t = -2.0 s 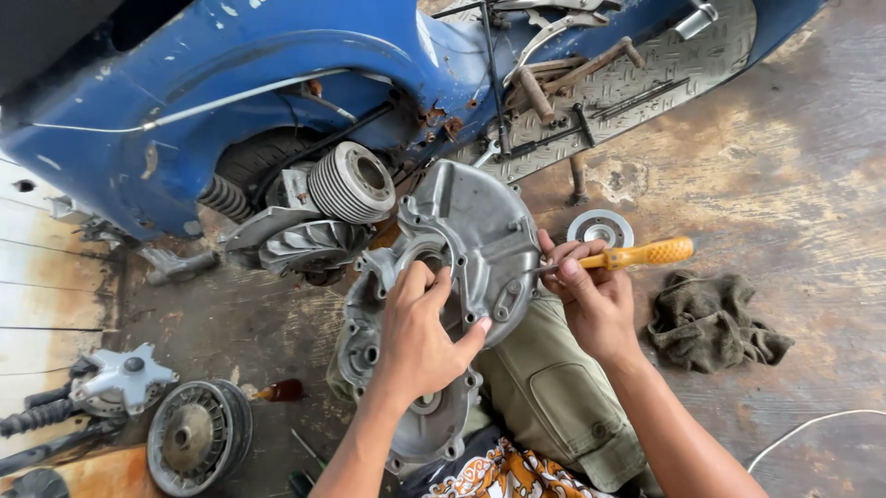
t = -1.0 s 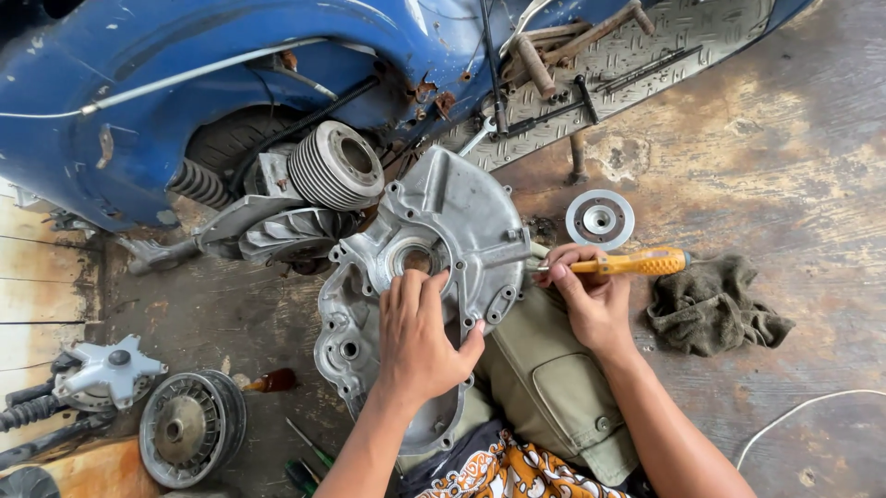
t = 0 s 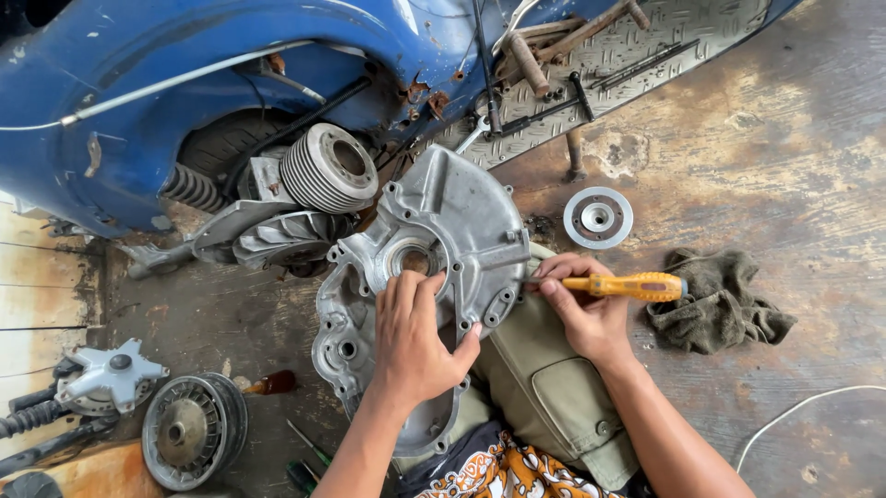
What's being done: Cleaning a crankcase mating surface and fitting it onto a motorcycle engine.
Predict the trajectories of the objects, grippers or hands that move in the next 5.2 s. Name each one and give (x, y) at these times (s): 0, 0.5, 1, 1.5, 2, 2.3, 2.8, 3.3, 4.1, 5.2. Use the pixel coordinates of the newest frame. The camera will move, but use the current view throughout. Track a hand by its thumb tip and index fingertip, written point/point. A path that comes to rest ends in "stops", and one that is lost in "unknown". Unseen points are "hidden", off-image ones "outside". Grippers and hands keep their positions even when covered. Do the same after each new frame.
yellow-handled screwdriver: (613, 285) (611, 286) (613, 300) (612, 321) (609, 321) (611, 317) (632, 319) (635, 275) (565, 307) (575, 268)
left hand: (474, 330)/(445, 279) (475, 329)/(446, 279) (475, 330)/(447, 278) (476, 329)/(446, 276) (476, 330)/(447, 277) (475, 329)/(445, 277) (475, 328)/(445, 267) (469, 325)/(508, 287) (465, 330)/(444, 247) (464, 332)/(453, 252)
right hand: (542, 283)/(551, 282) (544, 288)/(549, 287) (536, 293)/(546, 293) (536, 295)/(545, 299) (533, 297)/(540, 301) (536, 296)/(544, 300) (569, 282)/(575, 286) (577, 259)/(581, 263) (507, 282)/(509, 281) (518, 261)/(526, 268)

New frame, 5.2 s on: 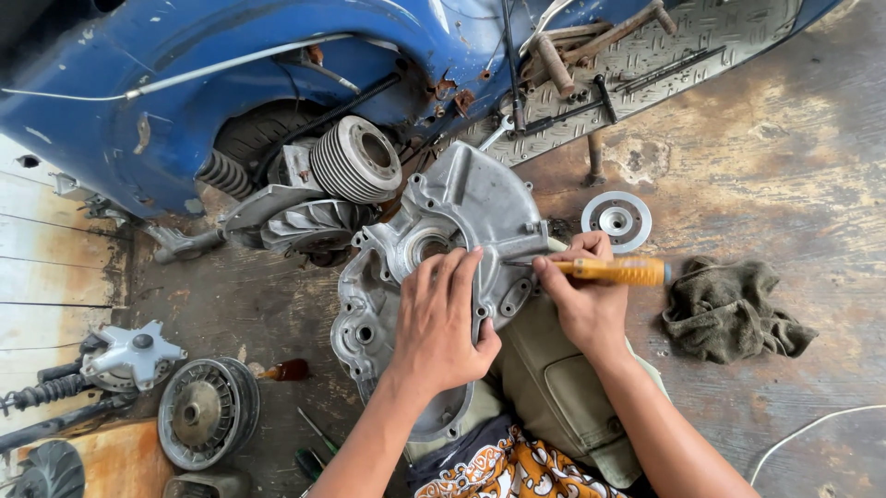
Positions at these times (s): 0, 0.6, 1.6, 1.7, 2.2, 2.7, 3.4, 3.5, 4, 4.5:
yellow-handled screwdriver: (598, 270) (603, 259) (621, 254) (622, 253) (609, 298) (581, 339) (581, 339) (578, 341) (573, 343) (569, 347)
left hand: (484, 327)/(478, 247) (485, 326)/(477, 247) (484, 327)/(503, 264) (481, 327)/(493, 273) (474, 331)/(471, 262) (479, 336)/(471, 260) (479, 339)/(475, 267) stops
right hand: (541, 261)/(548, 268) (541, 257)/(545, 259) (585, 250)/(580, 264) (590, 251)/(583, 262) (545, 286)/(552, 276) (520, 319)/(525, 323) (520, 320)/(526, 323) (518, 318)/(523, 324) (515, 319)/(522, 325) (509, 321)/(513, 323)

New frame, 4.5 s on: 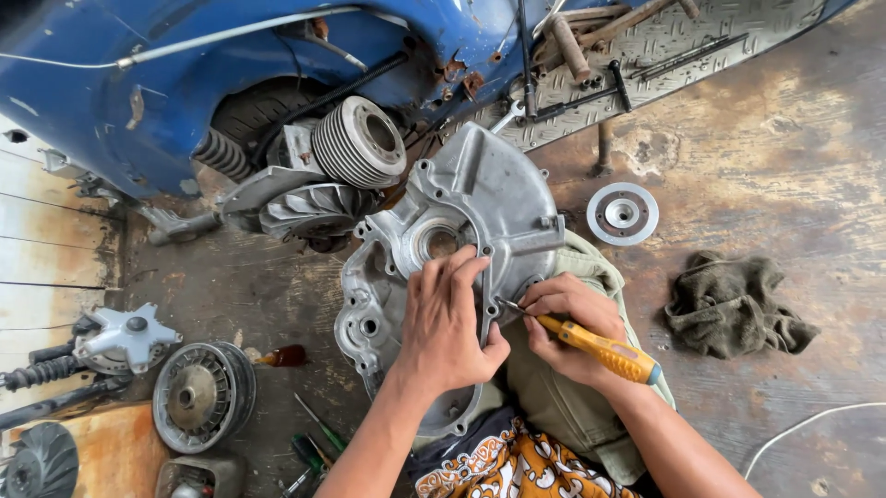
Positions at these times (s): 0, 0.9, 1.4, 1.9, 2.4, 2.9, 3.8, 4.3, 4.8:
silver aluminum crankcase half: (444, 274) (445, 275) (445, 274) (442, 272) (441, 276) (432, 280) (414, 296) (425, 302) (427, 301)
yellow-handled screwdriver: (584, 340) (583, 339) (630, 317) (630, 329) (647, 289) (619, 282) (633, 299) (615, 323) (614, 333)
left hand: (491, 331)/(488, 259) (490, 333)/(490, 262) (490, 323)/(506, 286) (490, 318)/(497, 295) (458, 359)/(486, 275) (459, 373)/(450, 326) (365, 350)/(368, 393) (463, 349)/(424, 322) (428, 346)/(425, 309)
right hand: (523, 313)/(526, 315) (528, 311)/(529, 316) (573, 290)/(578, 290) (580, 303)/(590, 297) (592, 282)/(591, 271) (554, 281)/(559, 270) (569, 298)/(576, 288) (545, 317)/(553, 313) (542, 328)/(552, 324)

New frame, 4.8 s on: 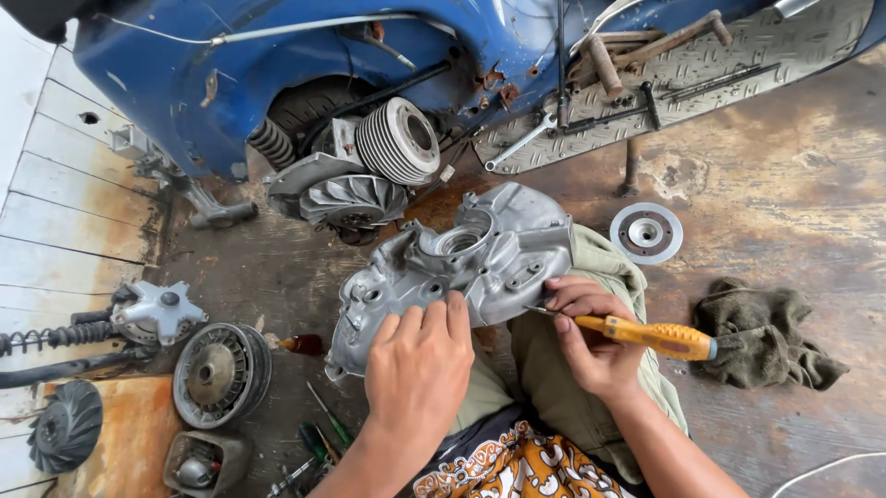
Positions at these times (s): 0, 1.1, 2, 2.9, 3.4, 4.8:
yellow-handled screwdriver: (630, 331) (671, 323) (670, 294) (680, 334) (669, 340) (665, 350)
left hand: (446, 325)/(447, 288) (446, 328)/(450, 293) (495, 339)/(464, 277) (473, 315)/(481, 267) stops
right hand: (559, 320)/(569, 317) (605, 299)/(616, 296) (604, 290)/(614, 284) (605, 321)/(614, 316) (597, 322)/(601, 317) (595, 327)/(597, 326)

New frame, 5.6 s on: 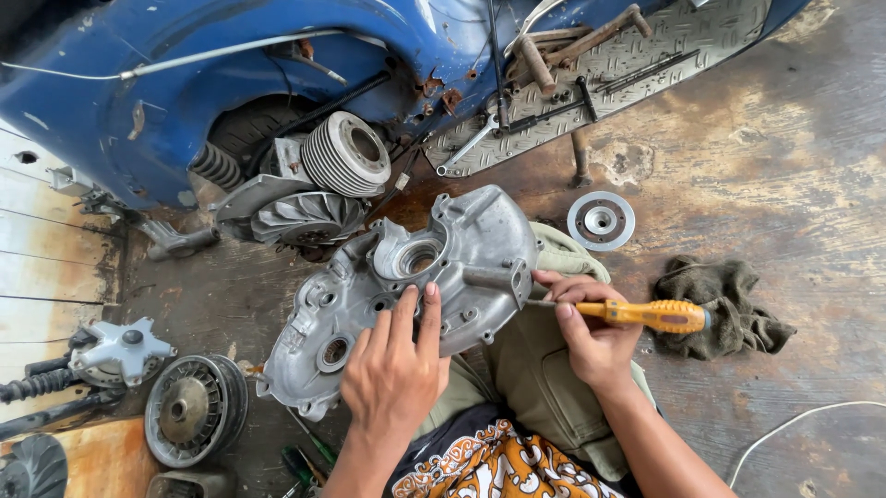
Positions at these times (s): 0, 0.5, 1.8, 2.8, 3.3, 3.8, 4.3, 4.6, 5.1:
yellow-handled screwdriver: (623, 313) (622, 309) (659, 317) (628, 284) (625, 271) stops
left hand: (433, 327)/(427, 282) (432, 328)/(427, 281) (435, 328)/(425, 280) (437, 323)/(427, 280) (457, 332)/(476, 250) (458, 332)/(473, 249) (465, 338)/(473, 247) stops
right hand: (560, 307)/(564, 306) (561, 304)/(563, 304) (601, 306)/(599, 295) (563, 279)/(564, 276) (560, 276)/(562, 271) (562, 271)/(563, 266) (557, 281)/(561, 272) (561, 273)/(563, 265) (556, 281)/(558, 271)

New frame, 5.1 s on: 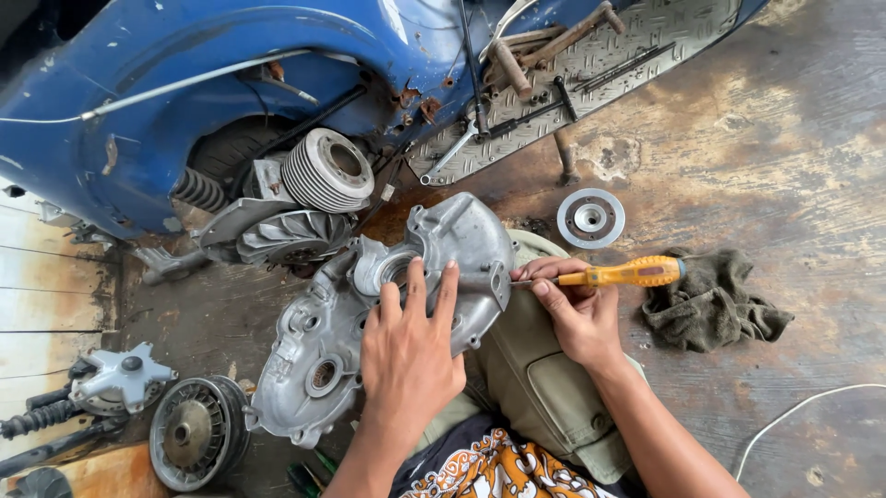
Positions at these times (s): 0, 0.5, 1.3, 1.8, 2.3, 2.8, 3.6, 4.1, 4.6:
yellow-handled screwdriver: (604, 275) (605, 275) (580, 342) (657, 310) (626, 323) (619, 314) stops
left hand: (447, 350)/(450, 261) (450, 351)/(450, 261) (449, 352)/(451, 261) (426, 367)/(434, 283) (409, 369)/(417, 293) (416, 367)/(421, 292) (417, 374)/(425, 296) stops
right hand: (536, 289)/(537, 279) (535, 287)/(538, 278) (565, 301)/(544, 286) (574, 284)/(594, 270) (545, 300)/(560, 294) (541, 303)/(551, 295) (541, 307)/(548, 296) (540, 313)/(548, 305) (545, 308)/(552, 299)

